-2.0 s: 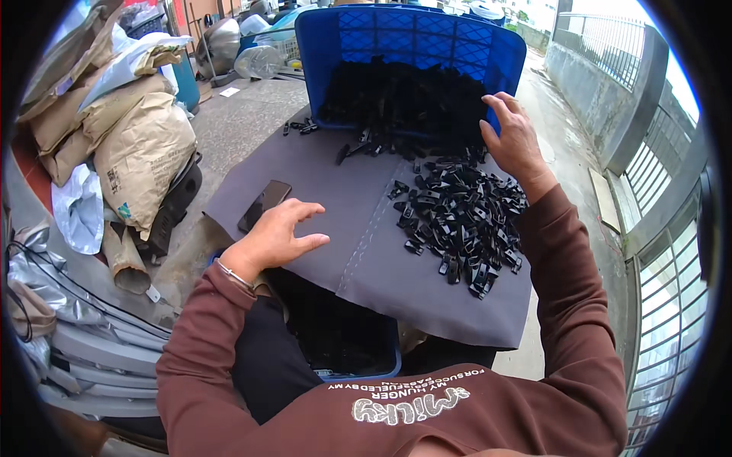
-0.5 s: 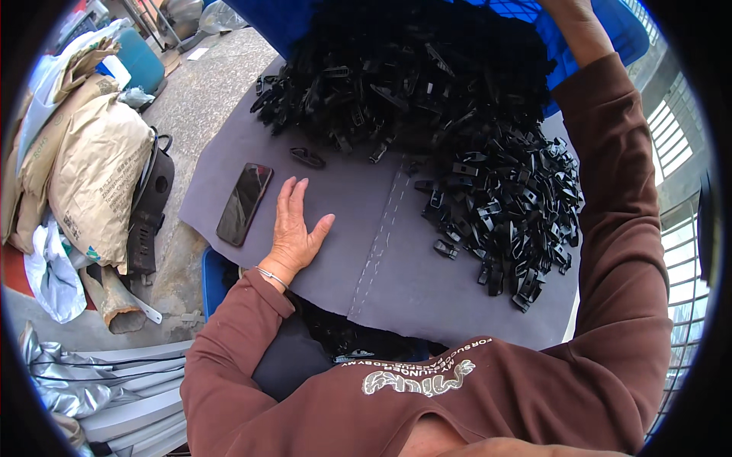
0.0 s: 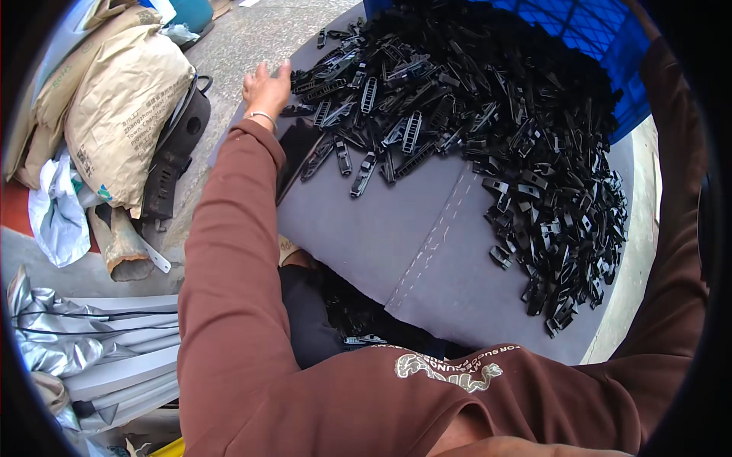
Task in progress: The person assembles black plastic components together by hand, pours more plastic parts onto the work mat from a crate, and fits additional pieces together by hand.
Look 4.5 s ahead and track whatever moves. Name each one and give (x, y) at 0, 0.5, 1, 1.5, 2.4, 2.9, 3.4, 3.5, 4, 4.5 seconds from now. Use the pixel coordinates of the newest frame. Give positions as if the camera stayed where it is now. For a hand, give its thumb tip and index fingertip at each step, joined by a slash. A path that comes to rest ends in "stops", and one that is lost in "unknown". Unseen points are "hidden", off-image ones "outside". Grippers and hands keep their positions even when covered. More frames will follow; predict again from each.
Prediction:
blue lattice crate: (579, 51) (606, 81) (633, 194) (633, 194) (633, 194) (633, 194) hidden hidden hidden hidden
long black plastic clip: hidden hidden hidden (451, 266) (443, 277) (428, 295) hidden hidden hidden hidden
long black plastic clip: hidden hidden hidden hidden hidden (407, 236) (449, 266) (450, 270) (445, 281) (445, 278)
small black plastic cap: hidden hidden hidden hidden hidden hidden (496, 247) (495, 251) (492, 281) (471, 283)
left hand: (290, 67)/(262, 63) (397, 73)/(376, 60) (465, 125)/(438, 91) (447, 281)/(465, 243) (429, 277)/(435, 267) (414, 253)/(416, 234) (432, 268)/(439, 262) (430, 276)/(437, 271) (431, 279)/(440, 265) (428, 275)/(439, 258)

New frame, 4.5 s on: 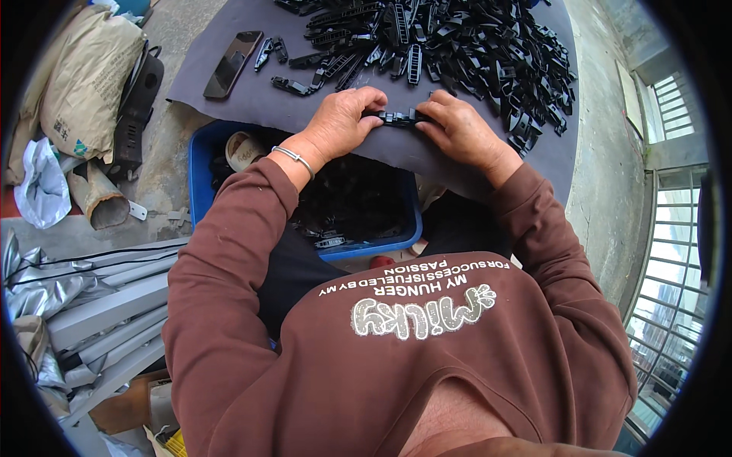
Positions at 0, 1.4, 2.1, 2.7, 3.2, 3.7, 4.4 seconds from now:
long black plastic clip: hidden (391, 114) (368, 111) (377, 130) (377, 130) (377, 130) hidden
long black plastic clip: hidden hidden hidden (361, 84) (384, 113) (385, 111) (388, 124)
small black plastic cap: hidden hidden hidden (437, 108) (420, 109) (403, 110) hidden
left hand: (375, 121)/(381, 102) (376, 120)/(393, 85) (367, 120)/(376, 80) (351, 98)/(351, 85) (366, 114)/(368, 99) (372, 113)/(372, 101) (365, 108)/(372, 89)
right hand: (418, 127)/(419, 117) (413, 123)/(414, 108) (380, 123)/(387, 112) (446, 109)/(443, 103) (447, 121)/(447, 116) (393, 120)/(400, 109) (434, 94)/(439, 87)

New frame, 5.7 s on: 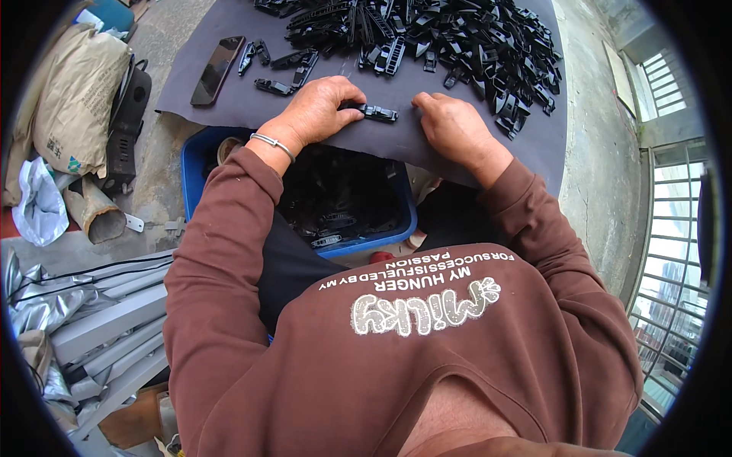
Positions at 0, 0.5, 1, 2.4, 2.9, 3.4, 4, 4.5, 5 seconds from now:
long black plastic clip: (374, 112) (359, 105) hidden (373, 108) (373, 107) (374, 107) (362, 107) hidden hidden
long black plastic clip: (304, 71) (304, 71) (304, 71) (304, 71) (304, 71) (304, 71) (304, 71) (340, 77) (366, 98)
small black plastic cap: hidden hidden hidden (433, 101) (393, 106) (395, 106) hidden hidden hidden
small black plastic cap: hidden hidden hidden hidden hidden hidden hidden (418, 55) (415, 102)
left hand: (356, 115)/(359, 101) (339, 112)/(339, 101) (322, 115)/(323, 103) (359, 109)/(361, 96) (359, 109)/(361, 97) (357, 111)/(360, 98) (357, 117)/(357, 105) (329, 87)/(325, 73) (352, 104)/(352, 91)
right hand: (425, 114)/(414, 100) (430, 185)/(418, 175) (402, 212)/(396, 208) (433, 110)/(432, 92) (394, 118)/(401, 109) (392, 117)/(403, 108) (368, 115)/(381, 104) (428, 78)/(423, 69) (415, 110)/(409, 95)

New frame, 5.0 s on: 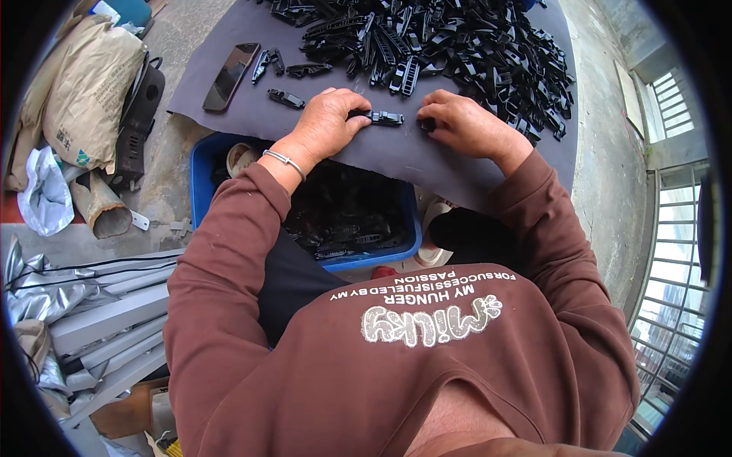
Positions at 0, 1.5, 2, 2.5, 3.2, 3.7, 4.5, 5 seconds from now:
long black plastic clip: (286, 99) (393, 124) (381, 121) hidden hidden hidden hidden hidden
long black plastic clip: (409, 75) (409, 75) (409, 75) (407, 70) (389, 111) (392, 113) (392, 137) (392, 137)
long black plastic clip: hidden hidden hidden hidden hidden hidden (395, 102) (392, 124)
small black plastic cap: hidden hidden hidden (419, 84) (433, 110) (413, 113) hidden hidden
left hand: (364, 121)/(364, 108) (382, 131)/(394, 104) (372, 129)/(384, 98) (396, 85)/(409, 68) (374, 116)/(375, 102) (376, 116)/(377, 104) (377, 113)/(383, 96) (376, 127)/(379, 113)
right hand: (426, 131)/(421, 116) (438, 101)/(443, 93) (390, 131)/(392, 119) (424, 88)/(425, 84) (430, 112)/(441, 101) (410, 123)/(413, 112) (430, 95)/(435, 85) (417, 122)/(424, 110)

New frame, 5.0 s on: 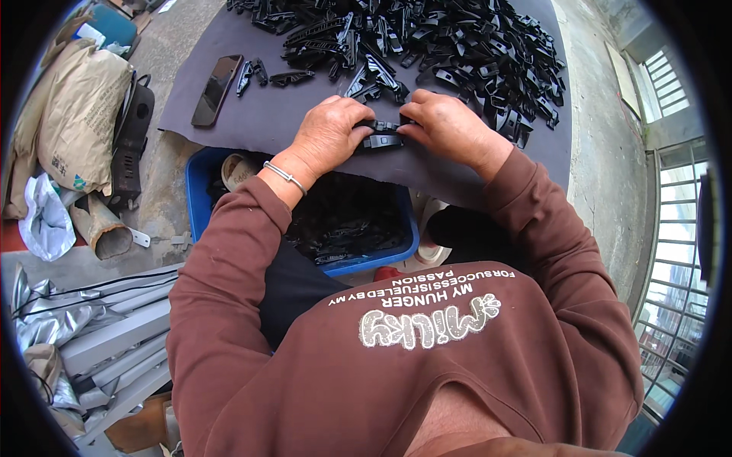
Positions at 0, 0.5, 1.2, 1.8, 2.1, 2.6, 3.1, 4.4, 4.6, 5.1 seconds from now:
long black plastic clip: hidden hidden (380, 116) (385, 137) (385, 137) (385, 137) (385, 137) hidden hidden hidden
long black plastic clip: hidden hidden (388, 85) (388, 85) (388, 95) (375, 112) (380, 114) (368, 144) stops
long black plastic clip: hidden hidden (358, 81) (358, 81) (358, 81) (358, 81) (358, 81) (349, 87) (361, 93) (362, 109)
small black plastic cap: hidden hidden (412, 96) (416, 98) (413, 98) (420, 113) (403, 113) hidden hidden hidden
small black plastic cap: hidden hidden hidden hidden hidden hidden hidden (416, 83) (413, 79) (399, 105)
left hand: (364, 130)/(366, 115) (367, 131)/(368, 115) (360, 125)/(360, 114) (361, 119)/(370, 103) (376, 97)/(392, 81) (371, 111)/(375, 91) (360, 121)/(358, 105) (346, 99)/(341, 81) (356, 108)/(353, 96) (348, 117)/(353, 98)
right hand: (405, 122)/(412, 109) (395, 128)/(400, 116) (424, 124)/(426, 113) (405, 117)/(411, 107) (422, 103)/(424, 98) (418, 121)/(417, 108) (401, 121)/(397, 105) (432, 93)/(424, 79) (429, 86)/(419, 76) (409, 111)/(397, 101)

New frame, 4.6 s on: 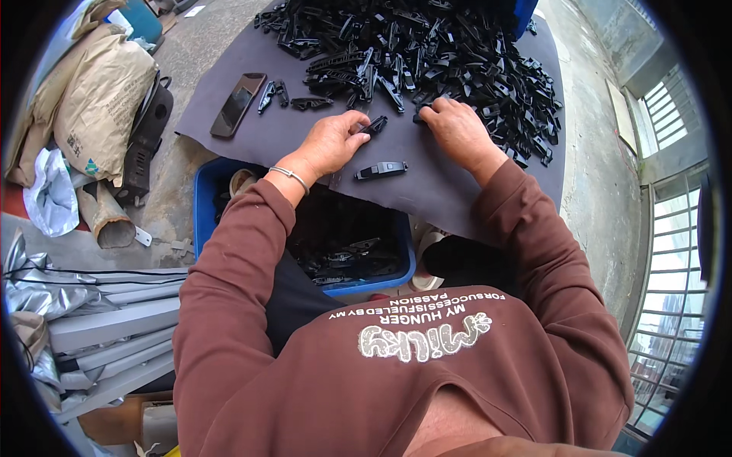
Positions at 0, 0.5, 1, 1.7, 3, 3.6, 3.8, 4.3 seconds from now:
long black plastic clip: (373, 126) (372, 141) (370, 145) (378, 162) (378, 162) hidden hidden hidden
long black plastic clip: hidden hidden hidden (382, 135) (373, 159) stops
small black plastic cap: (420, 115) (405, 140) (386, 144) hidden hidden hidden hidden hidden
small black plastic cap: hidden hidden hidden hidden hidden (403, 128) (406, 129) (400, 143)
left hand: (366, 139)/(364, 127) (358, 147)/(364, 129) (361, 151)/(371, 124) (381, 126)/(382, 120) (352, 144)/(352, 123) (357, 132)/(354, 121) (357, 138)/(357, 126) (364, 148)/(366, 137)
right hand: (433, 123)/(425, 113) (414, 145)/(404, 135) (382, 157)/(385, 143) (417, 133)/(416, 126) (403, 139)/(413, 131) (412, 137)/(413, 125) (412, 141)/(411, 125) (398, 151)/(404, 144)

